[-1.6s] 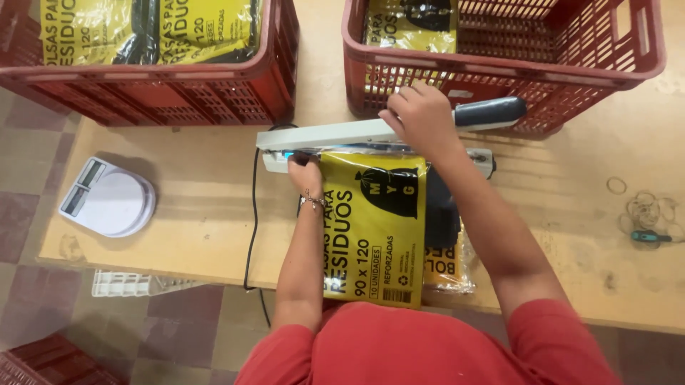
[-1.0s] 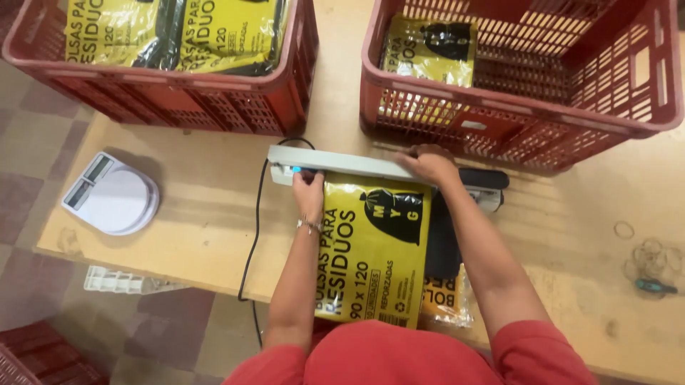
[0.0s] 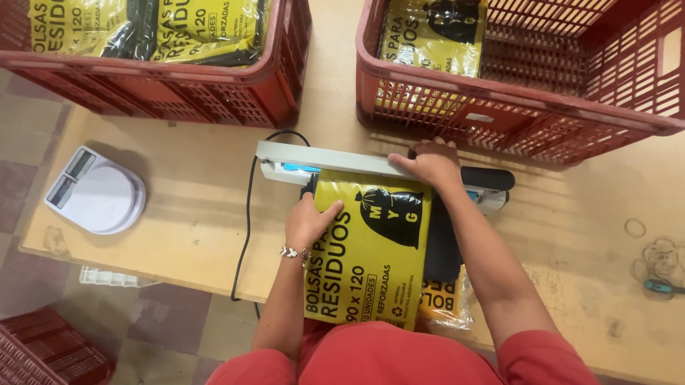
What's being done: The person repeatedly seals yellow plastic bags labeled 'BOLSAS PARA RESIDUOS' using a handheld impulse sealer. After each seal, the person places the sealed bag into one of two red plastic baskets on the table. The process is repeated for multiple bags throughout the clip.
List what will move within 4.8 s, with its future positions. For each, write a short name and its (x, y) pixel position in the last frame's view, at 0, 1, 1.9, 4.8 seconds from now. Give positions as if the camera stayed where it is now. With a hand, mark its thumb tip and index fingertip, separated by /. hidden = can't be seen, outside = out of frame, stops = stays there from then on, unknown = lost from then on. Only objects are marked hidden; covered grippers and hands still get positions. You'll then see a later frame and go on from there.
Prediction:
white impulse sealer with dark handle: (383, 167) (385, 160) (401, 167) (401, 167)
yellow pack of garbage bags: (367, 249) (368, 239) (391, 243) (540, 66)
yellow pack of garbage bags: (78, 24) (78, 24) (78, 24) outside
left hand: (346, 202)/(318, 206) (350, 203)/(321, 203) (339, 191)/(337, 191) outside
right hand: (389, 157)/(412, 163) (393, 152)/(409, 156) (427, 262)/(434, 249) (320, 197)/(311, 187)

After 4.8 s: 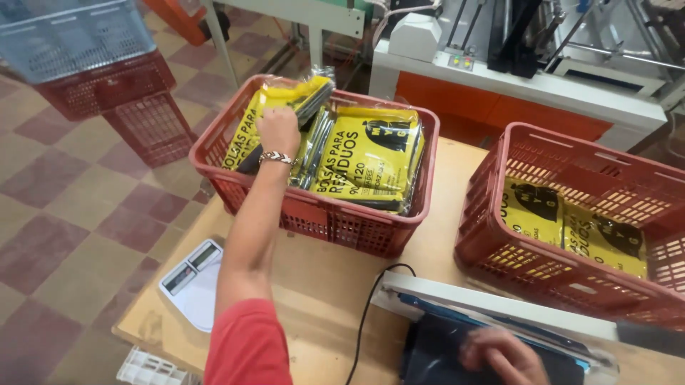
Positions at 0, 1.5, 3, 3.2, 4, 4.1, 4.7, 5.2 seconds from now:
white impulse sealer with dark handle: (524, 315) (524, 315) (524, 315) (524, 315) (526, 315) (518, 310) (492, 316) (490, 318)
yellow pack of garbage bags: (276, 120) outside outside outside outside outside outside outside
left hand: (285, 121)/(287, 121) outside (419, 322)/(418, 314) (411, 309)/(408, 303) (410, 307)/(409, 300) (409, 305)/(407, 299) (431, 331)/(414, 323) (445, 352)/(425, 351)
right hand: (471, 332)/(452, 319) outside (543, 346)/(542, 342) (540, 340)/(551, 346) (528, 298)/(541, 305) (518, 290)/(531, 295) (504, 307)/(506, 309) (504, 305)/(507, 310)

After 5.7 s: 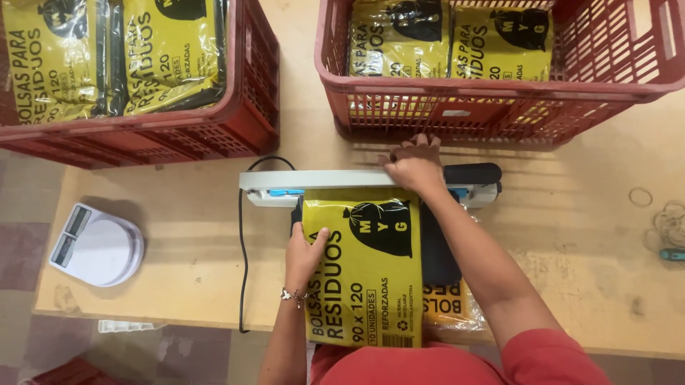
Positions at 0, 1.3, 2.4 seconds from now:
yellow pack of garbage bags: (363, 267) (367, 264) (382, 292)
left hand: (326, 228)/(304, 226) (328, 231)/(320, 230) (308, 245)/(306, 251)
right hand: (382, 160)/(395, 165) (392, 190)/(388, 180) (455, 232)/(460, 241)

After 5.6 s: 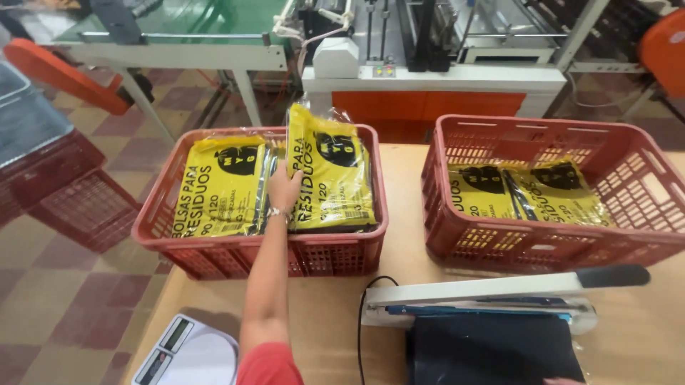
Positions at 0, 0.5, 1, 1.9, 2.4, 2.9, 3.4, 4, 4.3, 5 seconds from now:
white impulse sealer with dark handle: (501, 290) (501, 290) (501, 290) (501, 290) (501, 290) (501, 290) (501, 290) (501, 290) (485, 290) (480, 301)
yellow pack of garbage bags: (326, 171) (371, 209) outside outside outside outside outside outside outside outside
left hand: (303, 175)/(298, 172) (325, 276)/(315, 272) outside (439, 327)/(438, 333) (427, 312)/(424, 311) (421, 314)/(419, 315) (405, 315)/(401, 312) (408, 312)/(406, 310) (406, 311)/(400, 311) (432, 341)/(414, 340)
right hand: outside/(527, 365) (493, 319)/(489, 273) outside/(538, 365) (556, 313)/(549, 312) (553, 322)/(546, 317) (546, 317)/(544, 310) (528, 313)/(532, 312) (507, 304)/(511, 303) (476, 274)/(483, 271) (473, 292)/(485, 297)

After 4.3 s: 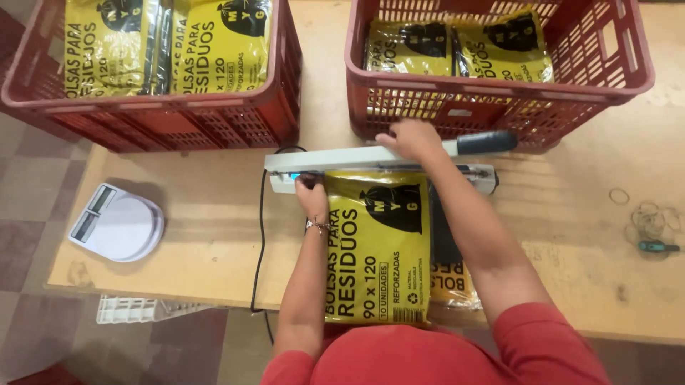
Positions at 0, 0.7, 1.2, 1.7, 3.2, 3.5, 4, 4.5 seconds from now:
white impulse sealer with dark handle: (389, 154) (384, 166) (382, 170) (382, 171) (396, 158) stops
yellow pack of garbage bags: (378, 247) (373, 256) (372, 258) (373, 259) (385, 269) (389, 270) (388, 268) (597, 191)
left hand: (321, 179)/(315, 178) (336, 202)/(324, 204) (340, 209)/(333, 213) (340, 208)/(332, 211) (356, 226)/(356, 218) (343, 214)/(348, 213) (353, 223)/(348, 227) (325, 234)/(321, 223)
right hand: (376, 136)/(392, 136) (374, 156)/(395, 163) (374, 159)/(396, 166) (375, 160)/(396, 167) (453, 204)/(452, 203) (459, 211)/(460, 214) (427, 279)/(438, 258) (615, 241)/(663, 246)

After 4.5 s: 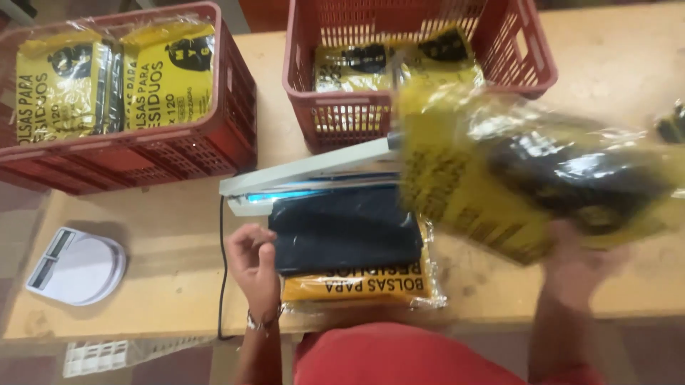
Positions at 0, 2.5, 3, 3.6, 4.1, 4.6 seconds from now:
yellow pack of garbage bags: (530, 176) (360, 68) stops
yellow pack of garbage bags: (168, 77) (211, 90) (159, 30) (311, 242) (349, 264) (346, 264)
left hand: (267, 241)/(260, 231) (180, 75)/(174, 87) (124, 29)/(117, 32) (261, 226)/(263, 208) (307, 206)/(306, 198) (293, 191)/(291, 188)

